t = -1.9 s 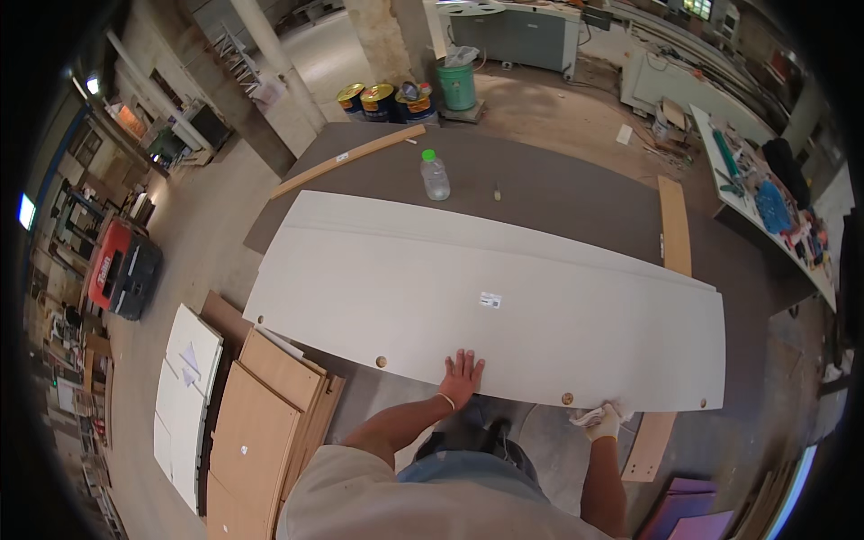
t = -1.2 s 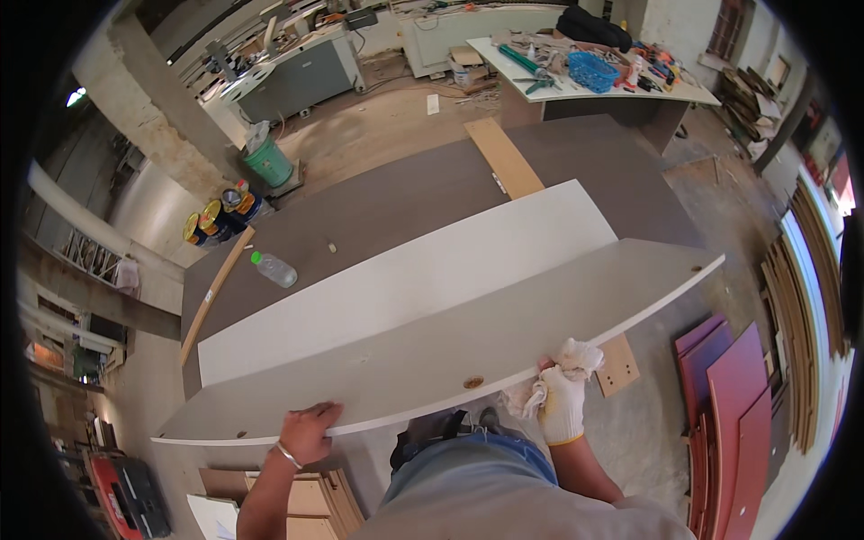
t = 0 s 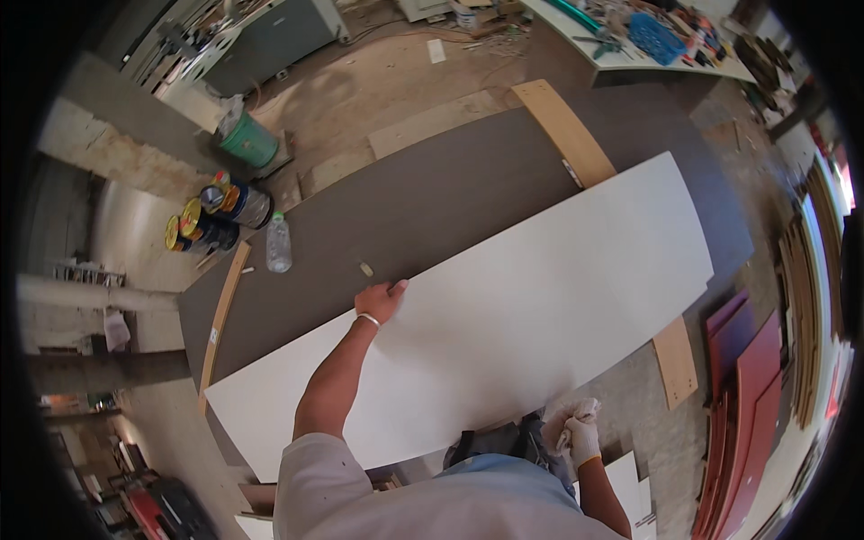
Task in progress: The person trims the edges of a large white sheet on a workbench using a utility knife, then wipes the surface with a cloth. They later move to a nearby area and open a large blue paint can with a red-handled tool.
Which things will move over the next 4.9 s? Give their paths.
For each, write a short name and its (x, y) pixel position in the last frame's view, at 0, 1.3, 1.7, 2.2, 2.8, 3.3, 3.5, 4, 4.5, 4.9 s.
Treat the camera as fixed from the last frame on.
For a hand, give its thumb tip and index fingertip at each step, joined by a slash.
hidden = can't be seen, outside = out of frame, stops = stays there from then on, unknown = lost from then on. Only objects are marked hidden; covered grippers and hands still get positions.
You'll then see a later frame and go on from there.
large white panel: (479, 337) (394, 398) stops
stained white cloth: (567, 423) (501, 376) (453, 370) stops
clear bottle with green cap: (278, 243) (289, 275) (299, 290) (340, 260) (286, 289) (286, 282) stops
small utility knife blade: (366, 269) (366, 269) (366, 269) (366, 269) (366, 262) (387, 322) (330, 358) (240, 391) (234, 399) (253, 391)
left hand: (406, 283)/(392, 296) (307, 288)/(291, 288) (306, 309)/(288, 313) (334, 274)/(338, 241) (309, 277)/(287, 283) (305, 373)/(289, 369) (305, 370)/(288, 364) (303, 382)/(288, 374) (301, 381)/(288, 374) (296, 395)/(282, 390)
right hand: (569, 421)/(571, 416) (524, 386)/(515, 373) (470, 373)/(465, 364) (441, 313)/(436, 303) (384, 269)/(381, 257) (414, 314)/(401, 317) (347, 344)/(341, 348) (241, 382)/(245, 379) (231, 391)/(234, 390) (252, 381)/(255, 380)

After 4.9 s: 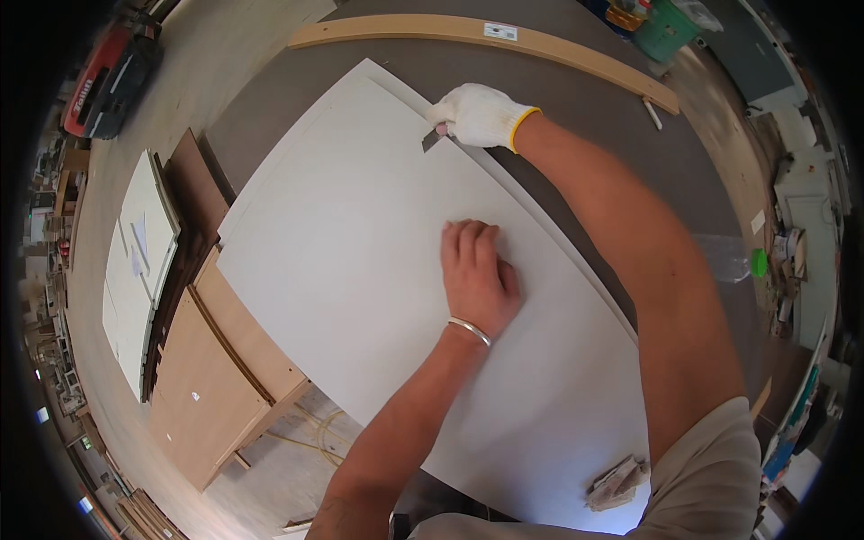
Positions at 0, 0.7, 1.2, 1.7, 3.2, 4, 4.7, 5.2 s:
small utility knife blade: (432, 139) (634, 380) (650, 403) (661, 416) (695, 473) (702, 483) (693, 491) (652, 525)
left hand: (494, 264)/(495, 231) (583, 361)/(587, 340) (582, 359)/(607, 335) (578, 351)/(602, 326) (682, 456)/(692, 439) (681, 453)/(691, 433) (682, 445)/(693, 426) (684, 434)/(696, 416)
right hand: (447, 125)/(448, 129) (653, 374)/(650, 377) (665, 400)/(664, 401) (674, 412)/(672, 414) (705, 470)/(703, 474) (709, 482)/(709, 485) (696, 495)/(697, 494) (654, 530)/(657, 528)

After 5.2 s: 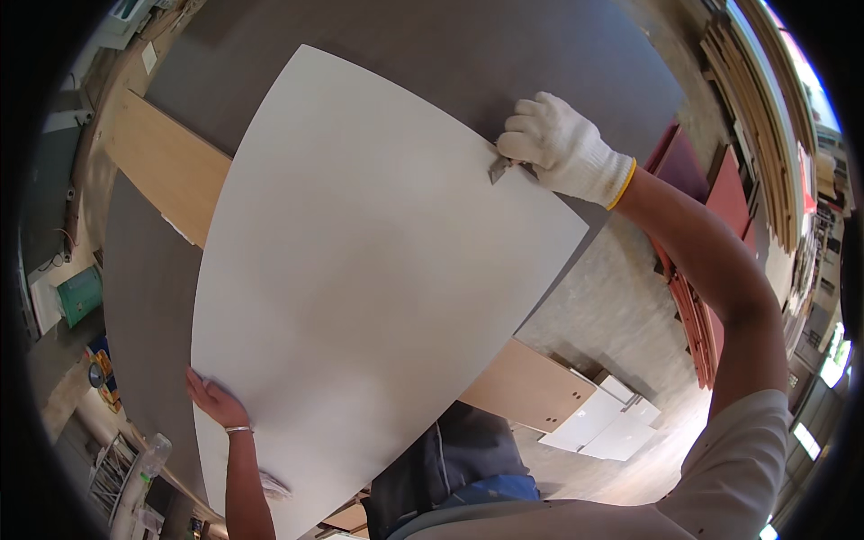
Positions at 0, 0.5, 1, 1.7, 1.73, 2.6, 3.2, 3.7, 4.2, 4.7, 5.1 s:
stained white cloth: (271, 485) (271, 485) (271, 485) (271, 485) (271, 485) (258, 478) (234, 465) stops
small utility knife blade: (499, 169) (567, 218) (586, 211) (517, 277) (511, 283) (437, 379) (465, 341) (402, 384) (368, 432) (348, 454) (369, 439)
left hand: (203, 383)/(186, 366) (199, 374)/(181, 356) (197, 369)/(179, 353) (200, 350)/(181, 336) (201, 349)/(181, 336) (290, 483)/(276, 474) (271, 482)/(251, 477) (264, 484)/(245, 478) stops
right hand: (516, 157)/(509, 150) (587, 211)/(587, 211) (604, 231)/(596, 224) (532, 294)/(528, 281) (526, 301)/(523, 289) (447, 391)/(448, 381) (465, 353)/(466, 340) (416, 396)/(417, 383) (382, 439)/(384, 427) (359, 460)/(360, 454) (371, 447)/(376, 438)

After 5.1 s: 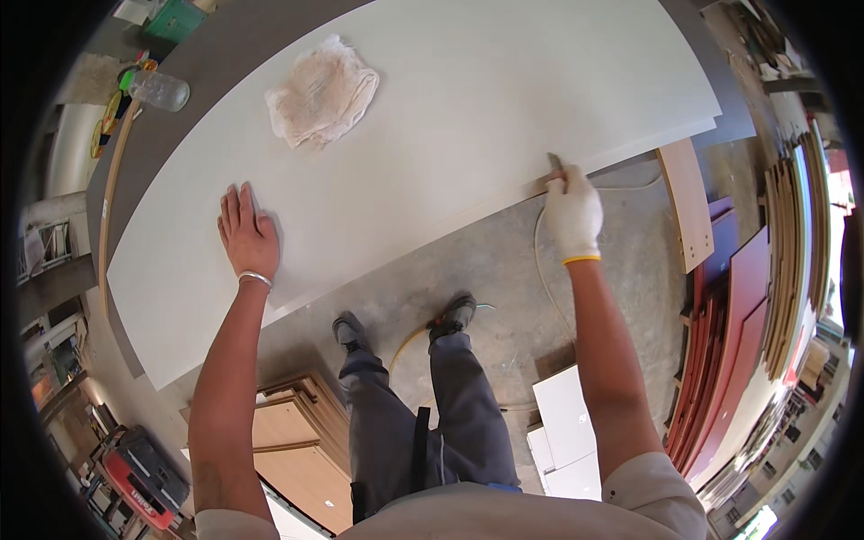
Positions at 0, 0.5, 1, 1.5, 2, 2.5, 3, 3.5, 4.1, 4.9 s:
small utility knife blade: (556, 165) (402, 233) (465, 207) (468, 208) (287, 299) (213, 347) (178, 367) (209, 410) (339, 369) (294, 374)
left hand: (258, 215)/(245, 184) (270, 208)/(254, 180) (224, 309)/(212, 284) (237, 365)/(213, 340) (248, 373)/(227, 344) (295, 439)/(283, 419) (327, 460)/(315, 441) (298, 455)/(286, 439) (246, 376)/(217, 351) (249, 380)/(228, 350)
right hand: (548, 179)/(552, 178) (407, 250)/(418, 244) (457, 226)/(465, 216) (462, 224)/(470, 219) (295, 317)/(295, 309) (222, 361)/(220, 354) (185, 376)/(185, 370) (213, 411)/(214, 407) (340, 379)/(337, 374) (301, 378)/(291, 374)

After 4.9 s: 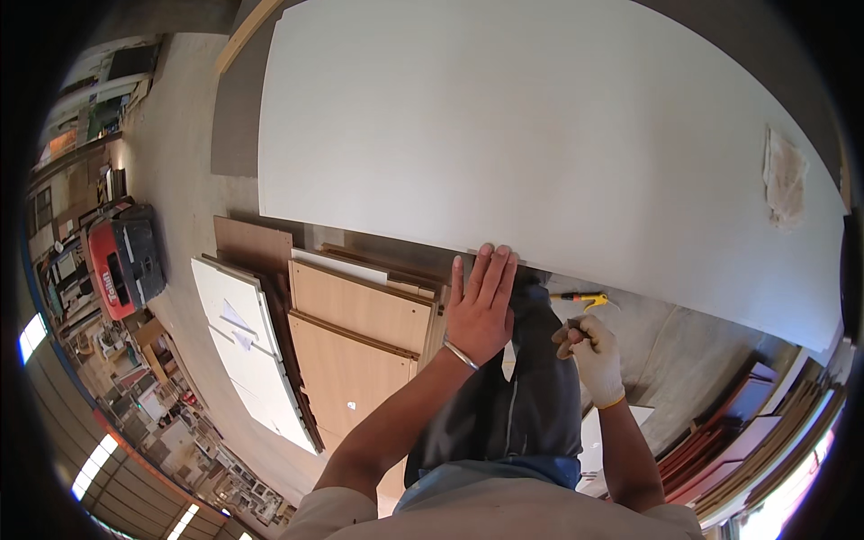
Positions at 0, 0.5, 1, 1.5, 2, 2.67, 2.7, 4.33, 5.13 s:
small utility knife blade: (570, 331) (559, 269) (486, 251) (499, 254) (498, 251) (463, 242) (455, 240) (271, 79) (324, 7)
left hand: (497, 301)/(510, 256) (395, 278)/(376, 234) (418, 331)/(413, 297) (429, 341)/(427, 311) (433, 342)/(432, 312) (426, 339)/(424, 310) (425, 339)/(424, 310) (259, 88)/(266, 97) (317, 5)/(311, 11)
right hand: (577, 339)/(568, 330) (557, 298)/(550, 291) (480, 269)/(482, 274) (497, 277)/(497, 277) (494, 273)/(492, 276) (461, 263)/(460, 264) (451, 261)/(452, 263) (407, 100)/(393, 63) (408, 114)/(395, 67)

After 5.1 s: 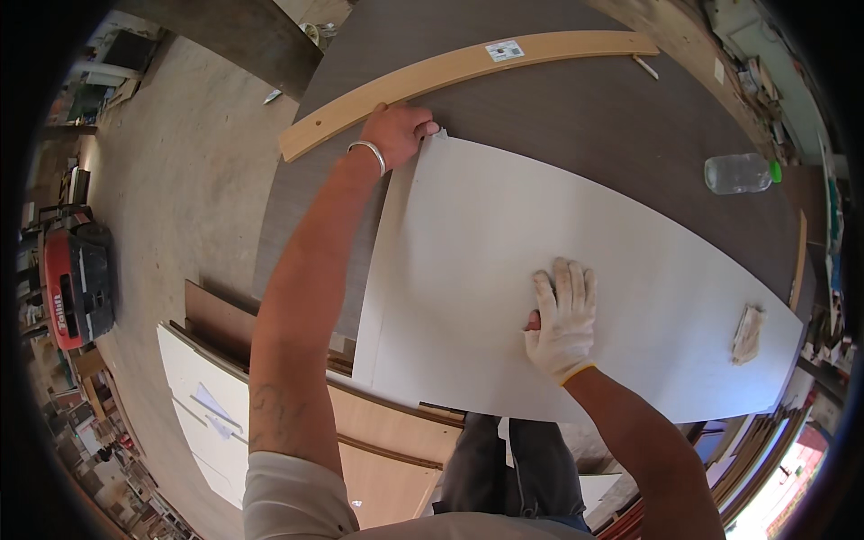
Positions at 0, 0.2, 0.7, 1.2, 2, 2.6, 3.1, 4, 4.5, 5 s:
small utility knife blade: (439, 134) (431, 142) (429, 140) (428, 140) (427, 165) (394, 321) (380, 382) (384, 362) (387, 360) (388, 380)
left hand: (431, 126)/(420, 129) (422, 138)/(412, 143) (416, 137)/(409, 142) (414, 139)/(409, 144) (414, 161)/(408, 166) (383, 315)/(372, 322) (372, 378)/(364, 383) (372, 363)/(366, 369) (378, 361)/(371, 365) (380, 377)/(372, 383)
right hand: (538, 320)/(542, 278) (537, 320)/(541, 277) (536, 320)/(540, 279) (536, 320)/(540, 280) (539, 318)/(543, 279) (544, 312)/(543, 274) (544, 306)/(542, 271) (553, 301)/(544, 265) stops

